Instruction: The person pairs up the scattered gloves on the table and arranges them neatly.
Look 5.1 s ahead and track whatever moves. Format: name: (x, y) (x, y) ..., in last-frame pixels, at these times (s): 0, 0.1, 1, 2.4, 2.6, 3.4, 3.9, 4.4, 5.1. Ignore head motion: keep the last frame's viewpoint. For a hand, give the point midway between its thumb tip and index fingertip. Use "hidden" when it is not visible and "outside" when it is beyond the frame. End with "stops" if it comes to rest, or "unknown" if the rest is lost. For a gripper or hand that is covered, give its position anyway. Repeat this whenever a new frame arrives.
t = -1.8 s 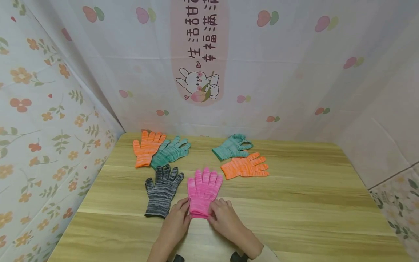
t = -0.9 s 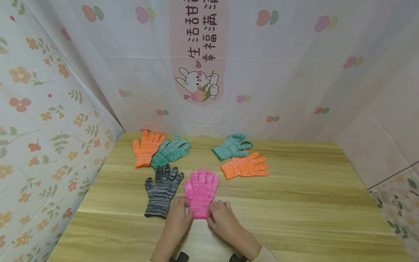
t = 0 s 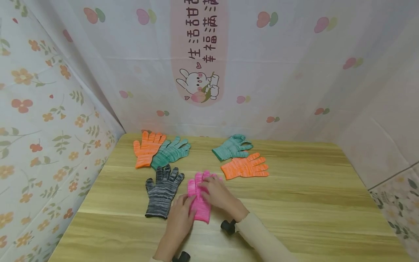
left hand: (198, 203) (197, 203) (196, 202) (212, 198) (211, 198) (208, 196) (193, 200) (194, 198) (230, 206)
right hand: (202, 190) (201, 187) (203, 184) (212, 174) (212, 175) (209, 184) (207, 202) (219, 186) (239, 194)

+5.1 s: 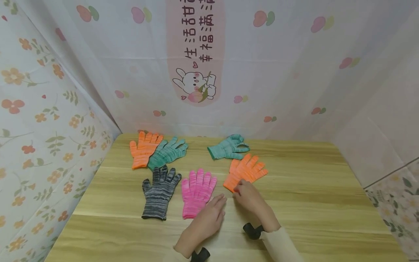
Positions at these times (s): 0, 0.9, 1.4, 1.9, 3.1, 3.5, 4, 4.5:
orange knit glove: (245, 172) (241, 196) (241, 196) (248, 198) stops
orange knit glove: (145, 150) (145, 150) (145, 150) (145, 150) (145, 148) (145, 145) (160, 144) (222, 156)
left hand: (228, 206) (234, 219) (234, 218) (234, 219) (149, 172) (143, 162) (156, 136) (225, 144)
right hand: (237, 194) (249, 216) stops

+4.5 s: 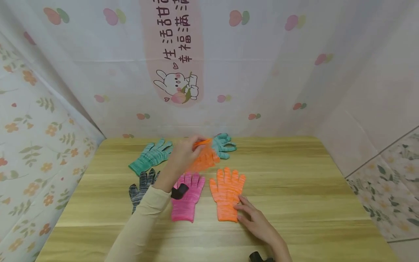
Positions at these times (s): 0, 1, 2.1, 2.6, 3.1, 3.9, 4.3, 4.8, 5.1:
orange knit glove: (205, 156) (230, 184) (227, 192) stops
left hand: (208, 143) (235, 197) (218, 214) (217, 212) (217, 216) (216, 213) (228, 207) (233, 206) (232, 207)
right hand: (237, 212) (237, 213) (238, 204) (241, 202) (241, 202) (240, 204) (240, 201) (240, 191) (227, 183)

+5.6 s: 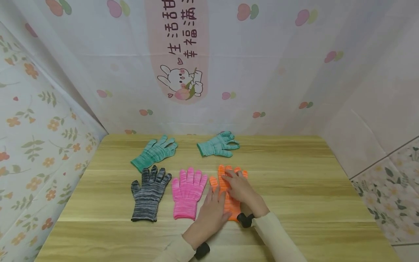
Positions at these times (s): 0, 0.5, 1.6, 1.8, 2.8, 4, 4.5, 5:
teal knit glove: (218, 145) (218, 145) (218, 145) (218, 145) (232, 140) (267, 190) (268, 193) (267, 194)
left hand: (230, 204) (226, 201) (222, 192) (216, 178) (225, 144) (276, 221) (272, 226) (273, 222)
right hand: (227, 183) (228, 185) (227, 186) (229, 183) (234, 167) (279, 211) (274, 214) (274, 195)

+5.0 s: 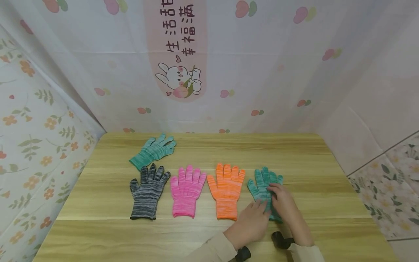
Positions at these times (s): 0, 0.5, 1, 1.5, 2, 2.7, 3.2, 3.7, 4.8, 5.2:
left hand: (272, 219) (271, 222) (270, 221) (270, 222) (269, 219) (266, 217) (266, 218) (267, 217) (145, 157) (137, 165)
right hand: (273, 193) (270, 187) (267, 182) (262, 186) (266, 188) (259, 190) (272, 204) (277, 208) stops

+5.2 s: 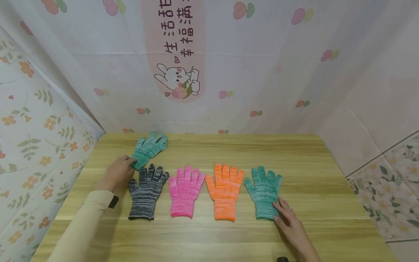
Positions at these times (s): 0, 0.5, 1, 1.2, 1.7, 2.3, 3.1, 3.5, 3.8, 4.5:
teal knit glove: (148, 150) (145, 148) (150, 136) (168, 132) (244, 134) (280, 155) (268, 190) (267, 192) stops
left hand: (136, 165) (135, 160) (148, 125) (172, 118) (245, 122) (279, 150) (272, 212) (265, 219) (264, 218) (257, 213)
right hand: (276, 210) (276, 210) (276, 210) (275, 211) (274, 212) (275, 212) (277, 210) (282, 212) (284, 206) (281, 208)

